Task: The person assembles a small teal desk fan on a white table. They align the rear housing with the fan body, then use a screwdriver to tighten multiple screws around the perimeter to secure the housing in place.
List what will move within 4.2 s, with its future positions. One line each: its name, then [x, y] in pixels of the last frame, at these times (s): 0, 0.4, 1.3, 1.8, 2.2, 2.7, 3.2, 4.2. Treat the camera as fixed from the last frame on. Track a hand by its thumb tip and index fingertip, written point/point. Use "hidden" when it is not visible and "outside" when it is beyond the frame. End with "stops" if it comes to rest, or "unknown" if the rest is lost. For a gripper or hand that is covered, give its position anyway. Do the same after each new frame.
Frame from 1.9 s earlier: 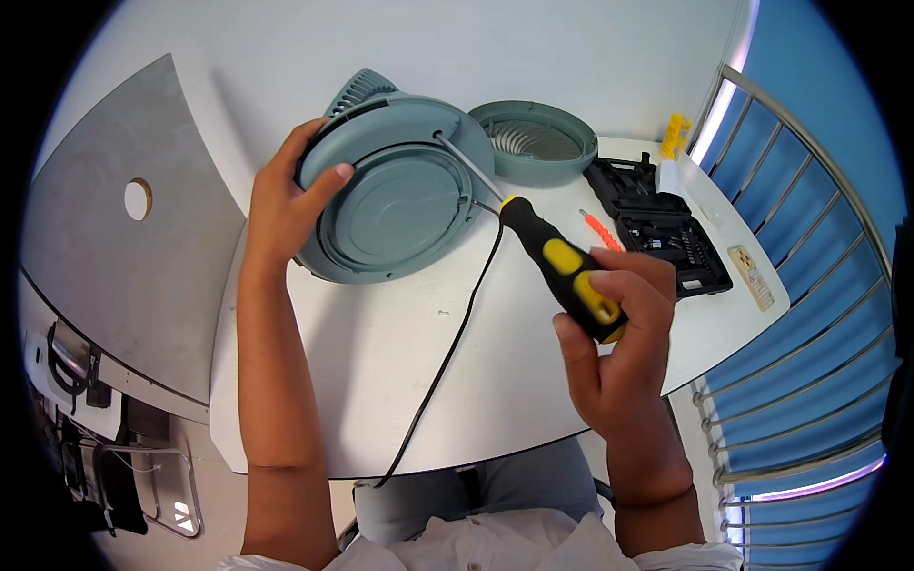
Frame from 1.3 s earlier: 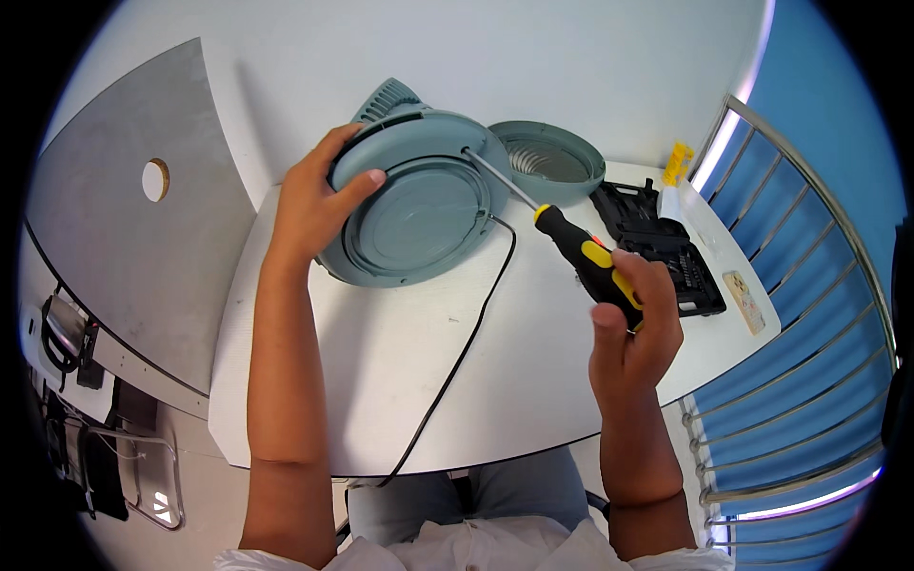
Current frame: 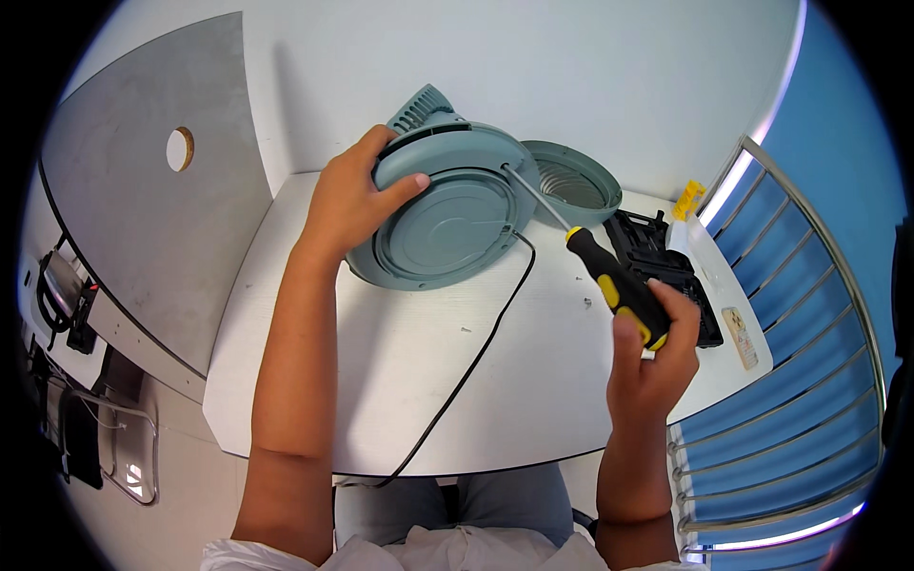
black and yellow screwdriver: [598, 263] [593, 265] [596, 260] [580, 273] [604, 251] [596, 260] [584, 254] [594, 253]
right hand: [614, 317]/[647, 284] [613, 327]/[640, 287] [620, 319]/[640, 279] [581, 341]/[627, 299] [629, 298]/[652, 277] [605, 308]/[640, 285] [595, 314]/[627, 275] [602, 297]/[647, 272]

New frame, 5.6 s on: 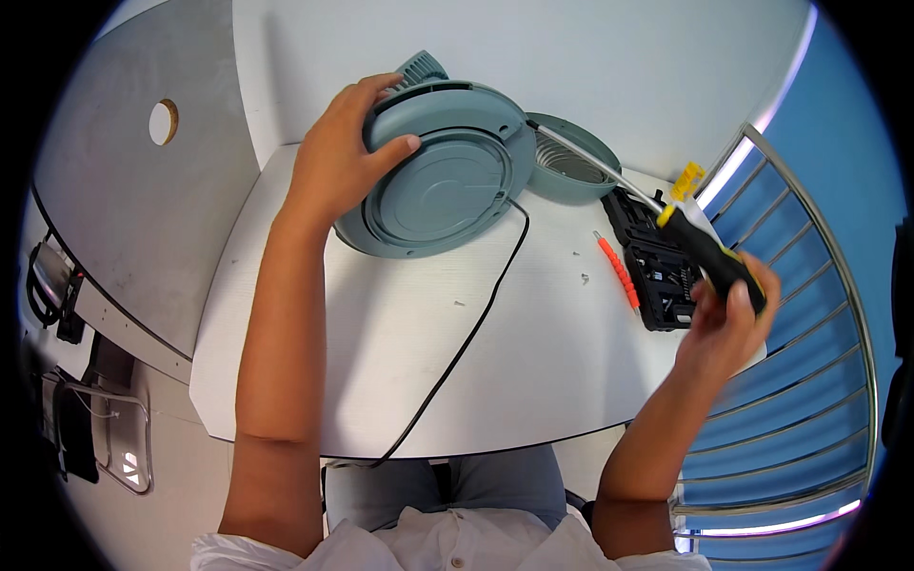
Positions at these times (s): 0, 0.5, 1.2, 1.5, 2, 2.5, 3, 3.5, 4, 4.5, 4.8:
teal desk fan: [436, 166] [495, 152] stops
black and yellow screwdriver: [687, 234] [651, 196] [636, 189] [605, 208] [538, 257] [537, 250] [538, 246] [543, 246] [547, 248] [579, 218] [582, 218]
small silver screw: [458, 303] [458, 303] [422, 271] [403, 254] [368, 224] [364, 221] [368, 213] [369, 218] [371, 220] [426, 136] [427, 136]
left hand: [414, 137]/[401, 90] [424, 162]/[438, 124] [448, 302]/[454, 299] [396, 228]/[400, 231] [361, 216]/[370, 219] [360, 214]/[370, 219] [363, 215]/[375, 216] [361, 210]/[372, 214] [366, 209]/[374, 208] [326, 213]/[347, 232] [329, 214]/[349, 233]
right hand: [738, 278]/[741, 252] [683, 229]/[661, 228] [669, 222]/[649, 215] [651, 230]/[632, 215] [596, 273]/[586, 243] [599, 268]/[588, 240] [598, 266]/[587, 239] [604, 269]/[594, 237] [611, 267]/[599, 235] [639, 247]/[615, 225] [640, 245]/[618, 224]

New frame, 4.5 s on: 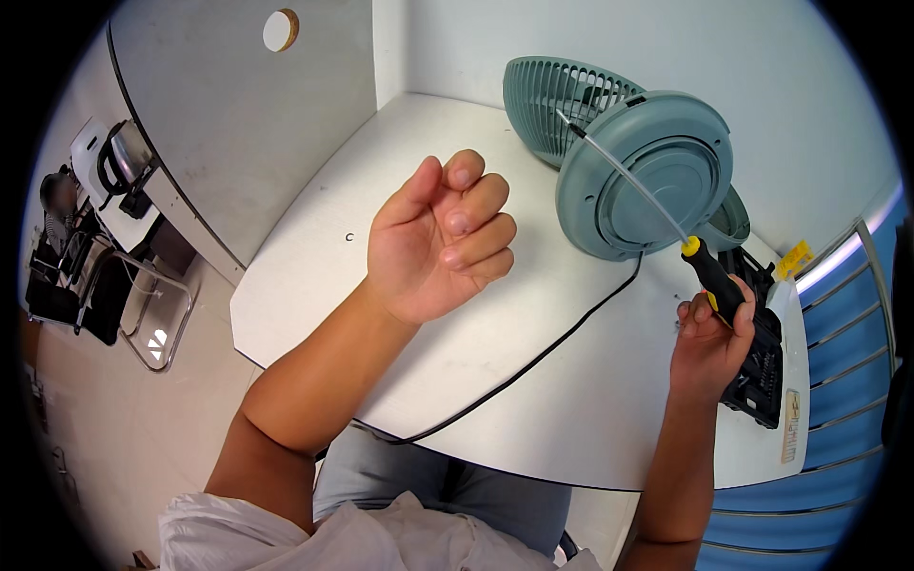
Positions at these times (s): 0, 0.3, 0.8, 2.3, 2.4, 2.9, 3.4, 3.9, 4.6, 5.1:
left hand: [435, 157]/[454, 184] [438, 159]/[456, 186] [441, 159]/[453, 192] [444, 171]/[460, 157] [445, 180]/[461, 156] [452, 199]/[473, 159] [448, 206]/[480, 161] [443, 217]/[467, 175] unknown

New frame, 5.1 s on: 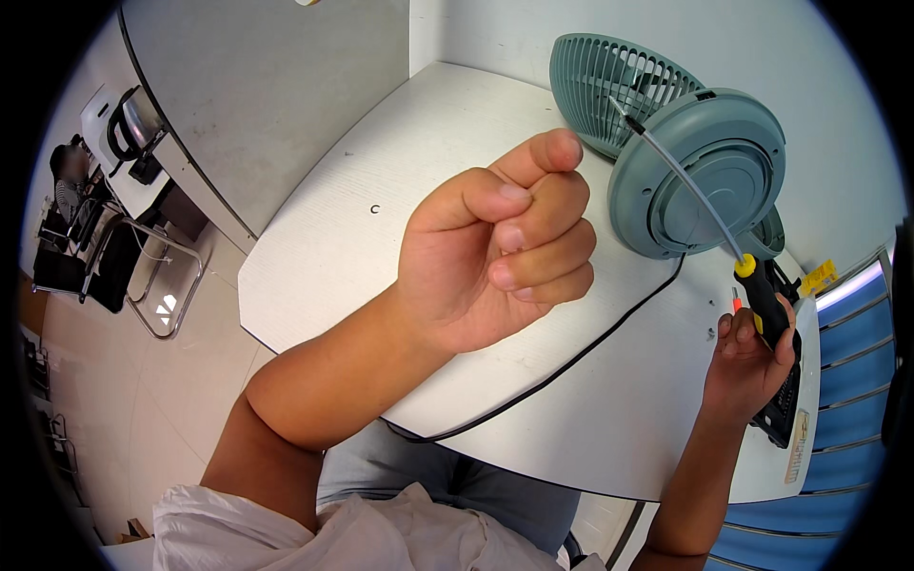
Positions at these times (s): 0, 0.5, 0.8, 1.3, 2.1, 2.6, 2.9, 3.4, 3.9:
teal desk fan: [676, 150] [676, 150] [676, 150] [680, 156] [660, 162] [699, 206] [715, 210] [652, 187] [620, 179]
black and yellow screwdriver: [750, 274] [765, 274] [775, 262] [784, 258] [788, 269] [811, 256] [799, 252] [753, 238] [777, 271]
small silver screw: [617, 107] [643, 86] [692, 84] [736, 83] [737, 84] [822, 98] [802, 117] [735, 86] [673, 93]
left hand: [515, 194]/[573, 133] [548, 195]/[598, 160] [603, 239]/[580, 172] [629, 207]/[604, 177] [600, 116]/[585, 76] [749, 141]/[735, 94] [688, 195]/[669, 126] [639, 91]/[626, 87] [586, 74]/[596, 64]
right hand: [791, 334]/[775, 292] [799, 338]/[788, 297] [803, 325]/[794, 294] [804, 320]/[793, 294] [807, 322]/[798, 295] [807, 324]/[800, 287] [800, 317]/[792, 284] [767, 301]/[752, 270] [810, 348]/[806, 311]

